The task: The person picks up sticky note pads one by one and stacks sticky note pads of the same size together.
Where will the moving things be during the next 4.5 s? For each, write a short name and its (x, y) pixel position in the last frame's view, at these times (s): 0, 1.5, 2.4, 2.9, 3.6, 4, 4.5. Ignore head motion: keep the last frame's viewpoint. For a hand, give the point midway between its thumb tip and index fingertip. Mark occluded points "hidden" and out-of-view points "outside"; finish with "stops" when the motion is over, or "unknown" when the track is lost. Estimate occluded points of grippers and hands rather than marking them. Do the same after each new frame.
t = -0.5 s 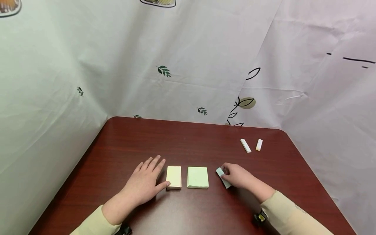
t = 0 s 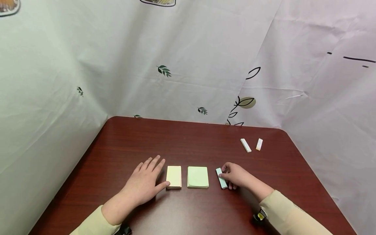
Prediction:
right hand: (219, 176) (224, 166) (235, 164) unknown

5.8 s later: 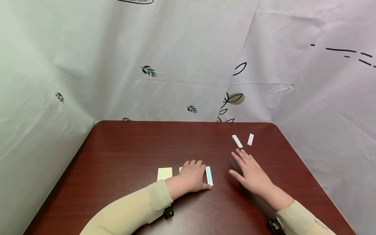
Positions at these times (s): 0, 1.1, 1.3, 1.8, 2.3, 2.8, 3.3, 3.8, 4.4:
narrow pale green sticky note pad: (237, 141) (235, 139) (235, 139) (235, 143) (228, 157) (222, 170) (221, 174) (218, 172) (218, 171)
right hand: (230, 163) (235, 140) (236, 139) (234, 142) (225, 155) (218, 168) (216, 174) (219, 174) (223, 176)

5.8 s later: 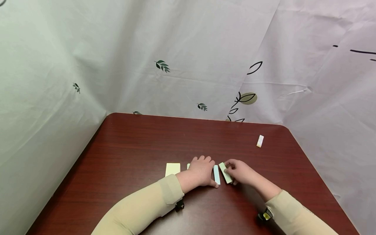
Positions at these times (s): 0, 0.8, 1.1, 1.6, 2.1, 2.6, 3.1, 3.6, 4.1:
narrow pale green sticky note pad: (226, 173) (221, 174) (220, 174) stops
right hand: (222, 171) (218, 172) (218, 171) (216, 171) (215, 171) (214, 170) (215, 171) (215, 171) (217, 169)

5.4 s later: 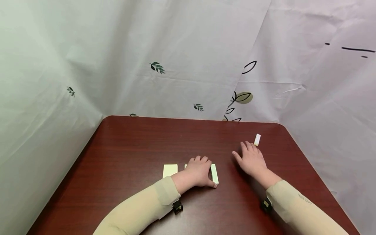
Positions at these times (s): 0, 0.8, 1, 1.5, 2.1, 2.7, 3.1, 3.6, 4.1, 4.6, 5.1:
narrow yellow sticky note pad: (257, 140) (256, 137) (257, 137) (256, 137) (250, 143) (231, 164) (228, 172) (226, 172) (225, 172) (225, 171) (225, 169)
right hand: (237, 148) (256, 139) (257, 140) (258, 141) (251, 145) (231, 166) (227, 174) (224, 175) (223, 175) (226, 174) (228, 174)

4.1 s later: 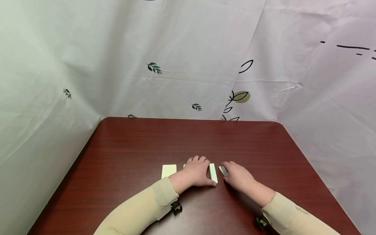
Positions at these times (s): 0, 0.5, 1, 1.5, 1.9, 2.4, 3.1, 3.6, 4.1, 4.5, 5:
right hand: (221, 174) (224, 174) (227, 173) (222, 172) (222, 173) (221, 172) (221, 176) (222, 176) (222, 173) (221, 169) (213, 166)

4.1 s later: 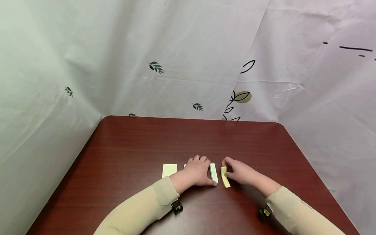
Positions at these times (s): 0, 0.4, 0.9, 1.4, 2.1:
narrow yellow sticky note pad: (225, 177) (224, 172) (217, 171) (216, 172) (214, 172)
right hand: (223, 173) (221, 169) (214, 166) stops

